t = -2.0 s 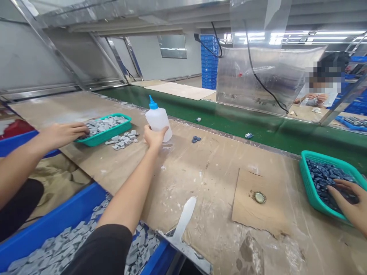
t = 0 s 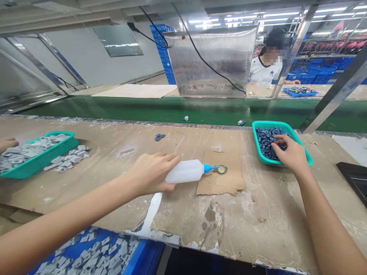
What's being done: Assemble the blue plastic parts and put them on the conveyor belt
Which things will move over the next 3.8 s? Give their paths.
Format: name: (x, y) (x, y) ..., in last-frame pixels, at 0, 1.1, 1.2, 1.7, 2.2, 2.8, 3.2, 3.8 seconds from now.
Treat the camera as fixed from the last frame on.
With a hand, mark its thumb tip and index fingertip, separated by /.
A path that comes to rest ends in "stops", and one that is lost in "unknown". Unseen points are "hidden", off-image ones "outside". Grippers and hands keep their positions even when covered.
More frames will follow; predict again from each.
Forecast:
white glue bottle with blue nozzle: (186, 171) (93, 148) stops
gray and blue plastic assembly: (186, 118) (186, 118) (186, 118) (189, 129) (192, 138) (182, 154) (184, 158) (192, 162)
small dark blue plastic piece: hidden hidden hidden hidden (256, 143) (220, 168) (221, 165) (222, 163)
left hand: (171, 182)/(173, 170) (104, 160)/(63, 157) (114, 164)/(97, 160) (212, 119)/(213, 114) (205, 142)/(206, 133) (206, 160)/(205, 150) (208, 161)/(207, 150) (211, 167)/(212, 159)
right hand: (274, 144)/(273, 138) (269, 142)/(264, 141) (268, 142)/(264, 141) (270, 138)/(267, 139) (254, 143)/(255, 140) (225, 168)/(220, 167) (225, 166)/(222, 163) (225, 166)/(223, 161)

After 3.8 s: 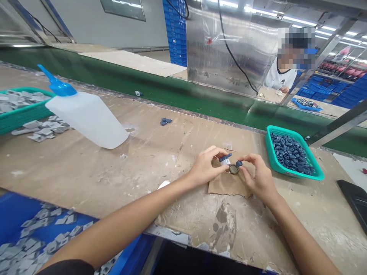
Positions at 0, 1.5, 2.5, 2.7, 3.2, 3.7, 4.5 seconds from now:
gray and blue plastic assembly: (225, 160) (225, 161) (250, 163) (232, 119) (212, 105) stops
gray and blue plastic assembly: (138, 93) (138, 93) (138, 93) (138, 93) (170, 97) (194, 100) (217, 141)
small dark blue plastic piece: (239, 163) (224, 159) (249, 165) hidden hidden hidden hidden
small dark blue plastic piece: hidden hidden hidden hidden hidden (292, 139) (236, 167)
left hand: (228, 166)/(230, 157) (238, 169)/(235, 153) (256, 173)/(243, 155) (236, 126)/(232, 123) (198, 105)/(196, 104) (191, 108)/(193, 105) (222, 148)/(215, 141)
right hand: (242, 167)/(242, 162) (238, 175)/(242, 150) (235, 180)/(249, 172) (272, 143)/(277, 129) unknown

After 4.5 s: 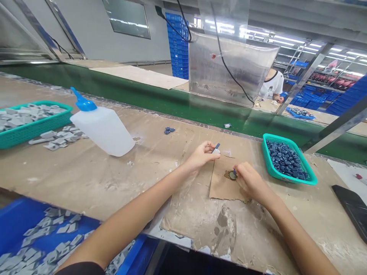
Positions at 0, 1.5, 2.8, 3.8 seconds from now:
gray and blue plastic assembly: (216, 149) (228, 167) (212, 115) (249, 133)
left hand: (222, 155)/(215, 149) (230, 175)/(229, 169) (215, 126)/(216, 121) (194, 111)/(193, 110)
right hand: (241, 174)/(237, 179) (237, 171)/(249, 174) unknown

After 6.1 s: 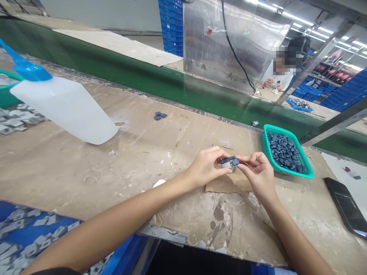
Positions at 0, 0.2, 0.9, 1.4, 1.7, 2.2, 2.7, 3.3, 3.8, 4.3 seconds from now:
gray and blue plastic assembly: (228, 163) (227, 163) (262, 176) (220, 104) (236, 110) stops
small dark blue plastic piece: (236, 162) (233, 163) (249, 175) hidden hidden hidden hidden hidden hidden hidden
green basket of blue pieces: (286, 151) (286, 151) (286, 151) (286, 154) (286, 162) (293, 178) (287, 159) (288, 163) stops
left hand: (232, 172)/(231, 162) (231, 170)/(232, 161) (243, 174)/(252, 167) (208, 111)/(210, 106) (204, 125)/(204, 111) (198, 134)/(199, 125) (198, 135)/(198, 125) (197, 136)/(199, 126) (196, 136)/(199, 127) (195, 137)/(200, 129)
right hand: (238, 164)/(252, 165) (237, 165)/(249, 166) (254, 173)/(243, 148) (271, 169)/(267, 167) (283, 184)/(284, 184) (284, 195)/(287, 198) (282, 182)/(287, 187) (318, 157)/(322, 144) (268, 151)/(269, 141) unknown

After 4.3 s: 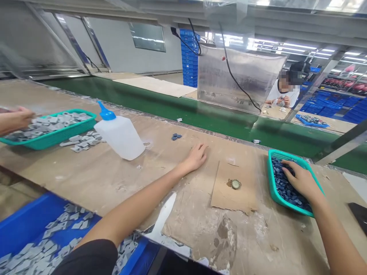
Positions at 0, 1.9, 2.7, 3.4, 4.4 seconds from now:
gray and blue plastic assembly: (179, 120) (211, 140) (221, 170) (230, 181) (237, 186)
small dark blue plastic piece: hidden (275, 163) (237, 180) (239, 179) (245, 187)
left hand: (204, 154)/(208, 147) (215, 143)/(218, 136) (229, 177)/(229, 167) (235, 188)/(234, 180) (240, 192)/(245, 181)

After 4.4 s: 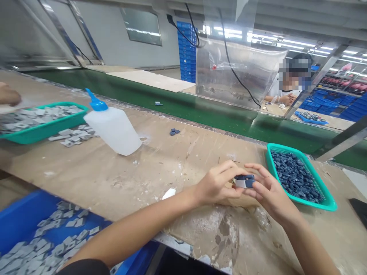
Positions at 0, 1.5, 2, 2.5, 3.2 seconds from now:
gray and blue plastic assembly: (243, 181) (214, 124) (223, 127) stops
gray and blue plastic assembly: (158, 103) (158, 103) (182, 100) (214, 105) (217, 164)
small dark blue plastic piece: hidden hidden hidden (296, 167) (241, 179)
left hand: (245, 188)/(249, 177) (214, 124)/(212, 120) (188, 114)/(187, 111) (215, 131)/(214, 125) (231, 163)/(231, 153)
right hand: (254, 183)/(248, 168) (288, 180)/(282, 175) unknown

